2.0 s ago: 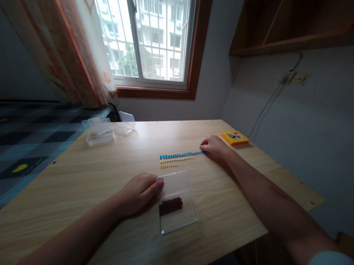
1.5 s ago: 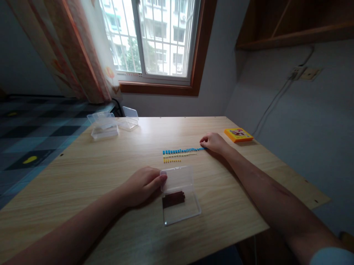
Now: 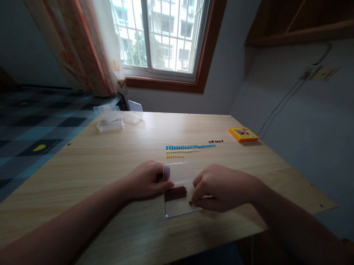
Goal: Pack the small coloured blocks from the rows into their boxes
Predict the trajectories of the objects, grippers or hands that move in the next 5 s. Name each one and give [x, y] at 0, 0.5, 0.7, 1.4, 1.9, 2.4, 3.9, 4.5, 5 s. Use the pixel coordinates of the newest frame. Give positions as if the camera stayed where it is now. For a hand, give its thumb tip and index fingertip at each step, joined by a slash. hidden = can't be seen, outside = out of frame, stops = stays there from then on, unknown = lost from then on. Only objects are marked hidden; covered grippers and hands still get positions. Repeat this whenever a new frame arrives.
small brown block: [190, 203] [190, 202] [191, 203] [189, 201] [191, 199] [189, 187] [186, 186] [185, 185] hidden
right hand: [201, 204]/[197, 211] [200, 203]/[198, 210] [201, 202]/[201, 210] [198, 201]/[199, 208] [200, 200]/[203, 207] [197, 189]/[203, 195] [196, 188]/[198, 193] [199, 166]/[198, 171] [215, 133]/[211, 132]

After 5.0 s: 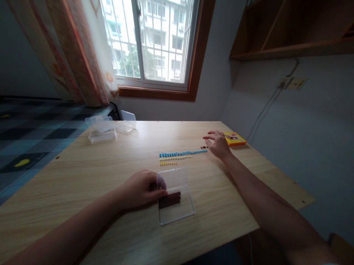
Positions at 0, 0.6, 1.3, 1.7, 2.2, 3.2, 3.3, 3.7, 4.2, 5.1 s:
small brown block: [201, 148] [198, 147] [197, 148] [197, 149] [197, 148] [201, 143] [202, 142] [199, 163] [181, 205] [183, 208]
right hand: [206, 139]/[203, 139] [200, 145]/[198, 144] [198, 147]/[197, 148] [198, 147]/[197, 147] [198, 147]/[198, 147] [202, 142]/[201, 143] [204, 141]/[203, 142] [200, 164]/[200, 165] [190, 212]/[187, 218] [191, 198]/[186, 207]

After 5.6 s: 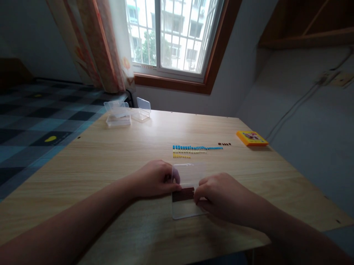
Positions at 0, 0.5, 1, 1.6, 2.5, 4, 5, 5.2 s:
small brown block: [196, 202] [197, 195] [195, 190] [195, 190] [194, 188] hidden hidden hidden
right hand: [204, 201]/[202, 210] [204, 193]/[200, 199] [203, 190]/[201, 198] [204, 190]/[200, 197] [203, 190]/[202, 198] [232, 131]/[228, 130] [216, 140]/[216, 141] [214, 141]/[214, 142]

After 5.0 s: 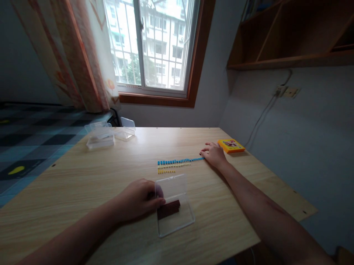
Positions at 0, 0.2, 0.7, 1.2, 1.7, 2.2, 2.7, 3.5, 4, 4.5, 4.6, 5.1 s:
small brown block: [201, 154] [200, 154] [200, 155] [199, 153] [200, 166] [184, 209] [183, 209] [183, 209] [182, 209] [180, 206] hidden hidden
right hand: [202, 152]/[201, 152] [200, 153]/[199, 154] [200, 153]/[199, 154] [199, 152]/[201, 152] [200, 161]/[199, 163] [188, 208]/[189, 217] [190, 208]/[187, 217] [189, 210]/[190, 219] [188, 212]/[192, 221] [188, 211]/[187, 220] [191, 194]/[188, 199] [214, 151]/[216, 152]

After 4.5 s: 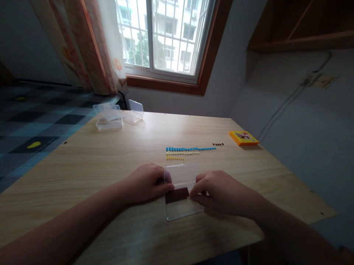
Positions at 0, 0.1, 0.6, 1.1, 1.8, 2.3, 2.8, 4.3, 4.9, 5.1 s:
small brown block: [223, 144] [223, 144] [223, 144] [226, 144] [228, 138] [198, 199] [190, 200] [190, 197] [189, 196] hidden
right hand: [197, 199]/[195, 207] [201, 182]/[197, 187] [224, 141]/[226, 143] [224, 144]/[227, 143] [227, 139]/[228, 141] [204, 199]/[200, 205] [196, 201]/[199, 206] [201, 200]/[205, 207] [207, 177]/[204, 182] [227, 134]/[221, 136]

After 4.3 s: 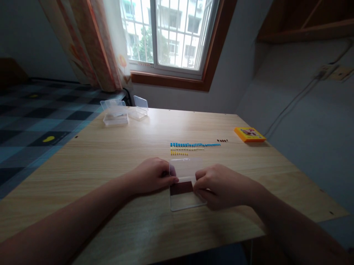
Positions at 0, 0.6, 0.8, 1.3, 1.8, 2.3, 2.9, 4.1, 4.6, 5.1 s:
small brown block: [218, 141] [218, 141] [218, 141] [216, 140] [216, 140] [215, 140] [219, 134] [191, 202] [190, 200] [188, 201]
right hand: [204, 193]/[208, 200] [211, 171]/[208, 176] [231, 129]/[226, 131] [217, 137]/[219, 136] [216, 138]/[218, 136] [217, 138]/[217, 138] [221, 134]/[220, 135] [199, 201]/[193, 208] [195, 200]/[195, 202] [198, 197]/[190, 206]

